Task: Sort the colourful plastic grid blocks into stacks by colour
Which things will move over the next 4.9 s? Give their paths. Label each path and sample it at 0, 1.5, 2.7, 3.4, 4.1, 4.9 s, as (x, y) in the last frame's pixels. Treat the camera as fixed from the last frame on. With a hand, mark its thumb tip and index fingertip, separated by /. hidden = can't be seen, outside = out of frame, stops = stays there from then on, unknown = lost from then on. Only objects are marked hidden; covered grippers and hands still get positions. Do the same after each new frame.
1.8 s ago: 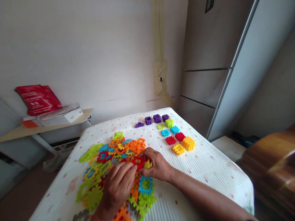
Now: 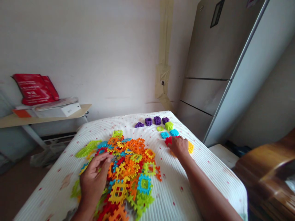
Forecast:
left hand: (110, 160)/(108, 155) (99, 164)/(100, 159) (102, 162)/(102, 149) (105, 162)/(104, 149) (94, 164)/(99, 159) (68, 169)/(65, 167)
right hand: (170, 143)/(172, 143) (151, 153)/(151, 155) (150, 155)/(151, 159) (143, 157)/(141, 158) (149, 152)/(147, 153) (150, 151)/(148, 152)

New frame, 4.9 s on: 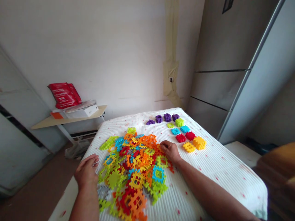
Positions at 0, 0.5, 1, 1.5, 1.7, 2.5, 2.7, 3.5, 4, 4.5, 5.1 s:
solid blue square block: (119, 142) (119, 142) (119, 142) (124, 139) (126, 137) (144, 147) (144, 152) (141, 149) (140, 150) (139, 147) (143, 148)
left hand: (96, 158)/(94, 156) (101, 155)/(102, 154) (117, 143)/(116, 140) unknown
right hand: (162, 145)/(160, 147) (163, 144)/(162, 145) (162, 144)/(162, 146) (163, 145)/(162, 146) (162, 144)/(161, 146) (148, 144)/(147, 144) (147, 147)/(146, 148) (142, 157)/(142, 146) (145, 158)/(139, 144) (143, 155)/(142, 146) (142, 157)/(143, 143)

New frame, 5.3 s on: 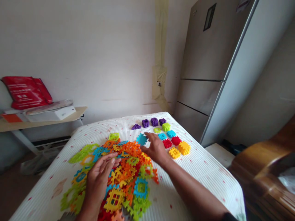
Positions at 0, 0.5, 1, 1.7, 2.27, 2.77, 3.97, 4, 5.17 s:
solid blue square block: (142, 139) (170, 132) stops
blue grid block: (123, 143) (123, 143) (123, 143) (123, 143) (121, 141) (120, 138) (112, 158) (112, 158) (161, 135)
left hand: (115, 159)/(114, 156) (109, 158)/(109, 157) (108, 158)/(108, 157) (90, 161)/(92, 159) (96, 161)/(98, 160) (96, 161)/(98, 159) (106, 160)/(103, 160) (107, 160)/(104, 160) (101, 159)/(100, 158)
right hand: (143, 147)/(144, 134) (172, 134)/(173, 130) (172, 135)/(173, 131) (134, 139)/(133, 136) (118, 145)/(125, 141) (120, 142)/(124, 135) (111, 168)/(114, 155) (112, 167)/(115, 154) (163, 138)/(164, 135)

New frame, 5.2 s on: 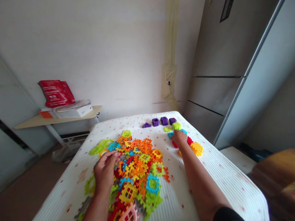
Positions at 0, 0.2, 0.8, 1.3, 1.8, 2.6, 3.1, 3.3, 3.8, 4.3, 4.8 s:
blue grid block: hidden hidden (113, 148) (113, 148) (111, 149) (124, 156) (124, 154) (128, 151) (128, 151) (171, 133) (171, 134)
left hand: (116, 153)/(115, 152) (115, 153)/(114, 153) (110, 155)/(110, 153) (103, 158)/(100, 153) (103, 157)/(96, 153) (120, 155)/(118, 153) (120, 154)/(117, 152) (125, 155)/(121, 154) (123, 155)/(120, 154) (122, 154)/(121, 152) (121, 154)/(120, 152)
right hand: (173, 137)/(174, 134) (173, 138)/(174, 135) (136, 149)/(131, 151) (125, 146)/(122, 146) (114, 148)/(114, 148) (127, 151)/(126, 143) (125, 162)/(128, 153) (132, 156)/(132, 150) (130, 159)/(129, 151) (174, 135)/(175, 133) (173, 137)/(175, 136)

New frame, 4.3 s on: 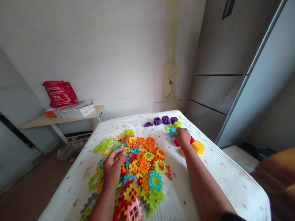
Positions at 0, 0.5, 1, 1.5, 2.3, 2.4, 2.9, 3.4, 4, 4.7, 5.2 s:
blue grid block: hidden hidden hidden hidden hidden hidden (125, 141) (126, 146) (127, 153) (130, 151) (162, 127)
left hand: (125, 151)/(124, 150) (124, 152)/(123, 150) (120, 151)/(119, 150) (109, 153)/(106, 150) (110, 153)/(107, 150) (110, 153)/(107, 150) (110, 153)/(107, 150) (110, 153)/(106, 150) (122, 152)/(121, 147) (126, 153)/(123, 153) (118, 151)/(116, 149)
right hand: (176, 134)/(177, 132) (175, 136)/(177, 134) (170, 133)/(170, 129) (128, 148)/(124, 137) (134, 151)/(129, 146) (134, 154)/(129, 148) (132, 141)/(128, 141) (129, 143)/(125, 141) (125, 151)/(123, 151) (130, 157)/(134, 150) (162, 132)/(165, 126)

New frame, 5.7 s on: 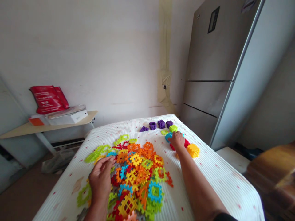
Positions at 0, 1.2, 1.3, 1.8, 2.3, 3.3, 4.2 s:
blue grid block: (112, 154) (112, 154) (112, 154) (110, 154) (113, 150) (129, 158) (169, 136)
left hand: (112, 159)/(110, 157) (99, 165)/(101, 161) (102, 162)/(104, 159) (105, 159)/(103, 159) (106, 153)/(106, 153) (121, 161)/(126, 161) (118, 158)/(119, 152)
right hand: (170, 138)/(173, 135) (152, 141)/(151, 141) (150, 145)/(149, 148) (152, 147)/(149, 147) (151, 147)/(149, 148) (130, 162)/(133, 156) (170, 137)/(172, 135)

